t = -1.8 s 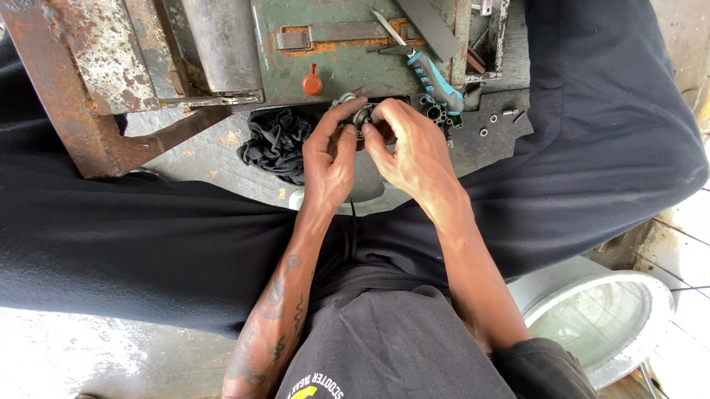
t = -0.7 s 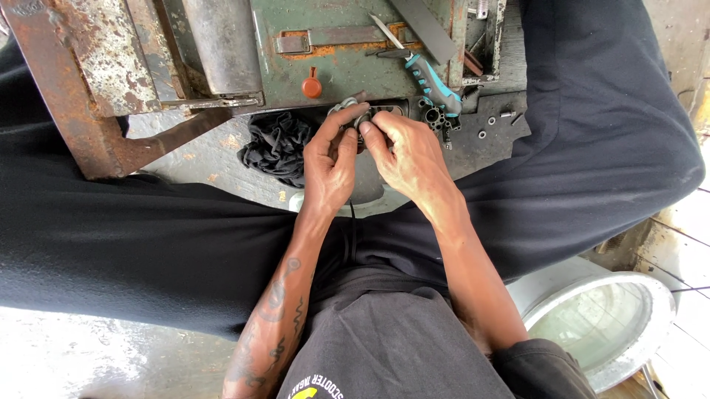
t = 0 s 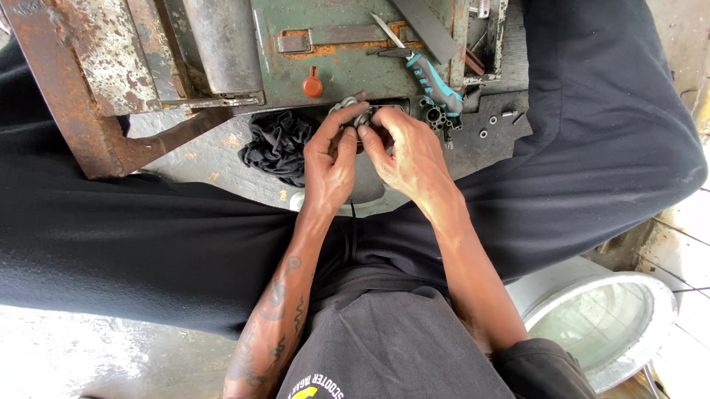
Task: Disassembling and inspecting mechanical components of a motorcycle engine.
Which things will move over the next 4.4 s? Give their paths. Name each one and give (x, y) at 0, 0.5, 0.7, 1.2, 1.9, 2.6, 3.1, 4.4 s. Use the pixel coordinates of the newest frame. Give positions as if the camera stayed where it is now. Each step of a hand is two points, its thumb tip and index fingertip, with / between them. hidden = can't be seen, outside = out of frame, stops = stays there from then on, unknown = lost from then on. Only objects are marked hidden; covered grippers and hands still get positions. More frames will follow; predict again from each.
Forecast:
teal and black handled screwdriver: (417, 65) (417, 65) (417, 65) (417, 65) (423, 56) (462, 58) (438, 100) (412, 162)
small cylindrical metal engine part: (359, 116) (359, 117) (361, 116) (363, 117) (363, 117) (356, 120) (355, 111) (337, 102)
left hand: (350, 124)/(365, 101) (353, 126)/(367, 103) (352, 125)/(364, 101) (357, 131)/(367, 104) (360, 129)/(368, 102) (352, 130)/(361, 106) (352, 123)/(357, 95) (327, 110)/(333, 80)
right hand: (361, 124)/(375, 137) (363, 122)/(378, 144) (364, 121)/(374, 144) (407, 93)/(421, 59) (424, 89)/(437, 58) (468, 87)/(465, 48) (425, 141)/(444, 64) (414, 187)/(401, 149)

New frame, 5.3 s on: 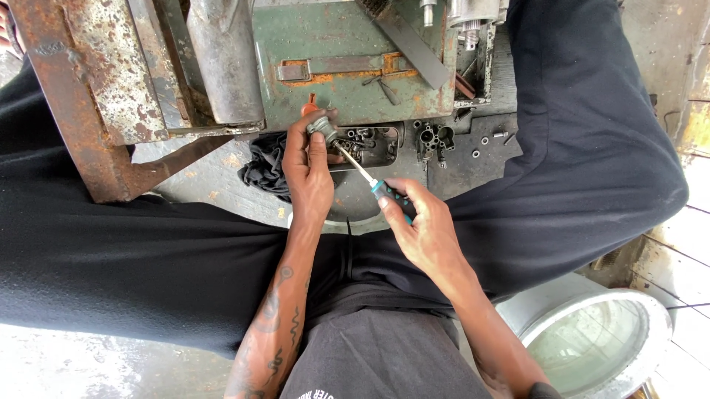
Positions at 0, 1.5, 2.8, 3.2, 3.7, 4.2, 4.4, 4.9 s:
teal and black handled screwdriver: (379, 190) (368, 200) (361, 196) (352, 203) (366, 199) (365, 198) (363, 201) (360, 206)
left hand: (314, 131)/(322, 111) (318, 130)/(328, 113) (318, 127)/(326, 115) (320, 123)/(330, 112) (323, 126)/(332, 113) (324, 128)/(334, 117) stops
right hand: (381, 202)/(381, 183) (369, 196)/(366, 202) (362, 189)/(353, 200) (361, 184)/(336, 202) (370, 192)/(364, 204) (365, 195)/(358, 193) (368, 193)/(353, 194) (368, 197)/(359, 207)

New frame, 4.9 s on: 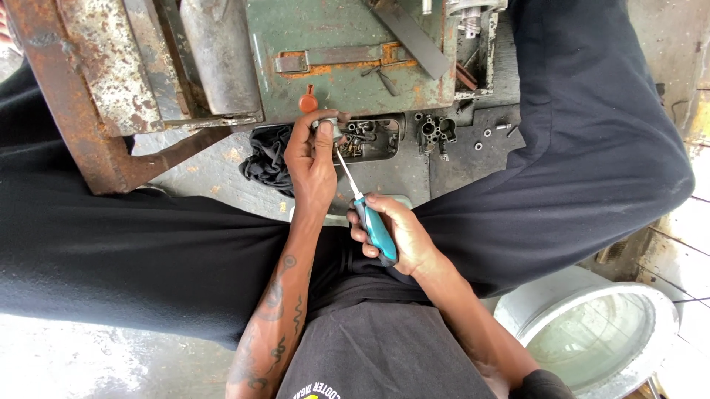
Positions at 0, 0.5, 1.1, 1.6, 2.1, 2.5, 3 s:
teal and black handled screwdriver: (361, 203) (359, 202) (352, 207) (376, 199) (382, 178) (370, 194) (363, 207)
small cylindrical metal engine part: (328, 129) (328, 132) (333, 137) (338, 152) (336, 165) (333, 152) (309, 153)
left hand: (323, 123)/(336, 115) (319, 119)/(329, 113) (320, 120)/(340, 120) (323, 124)/(347, 130) (303, 125)/(337, 115) (306, 121)/(337, 119) (271, 119)/(315, 145)
right hand: (368, 194)/(359, 204) (362, 199)/(354, 203) (340, 210)/(334, 200) (364, 209)/(355, 196) (370, 200)/(361, 158) (366, 212)/(361, 184) (364, 222)/(353, 196)

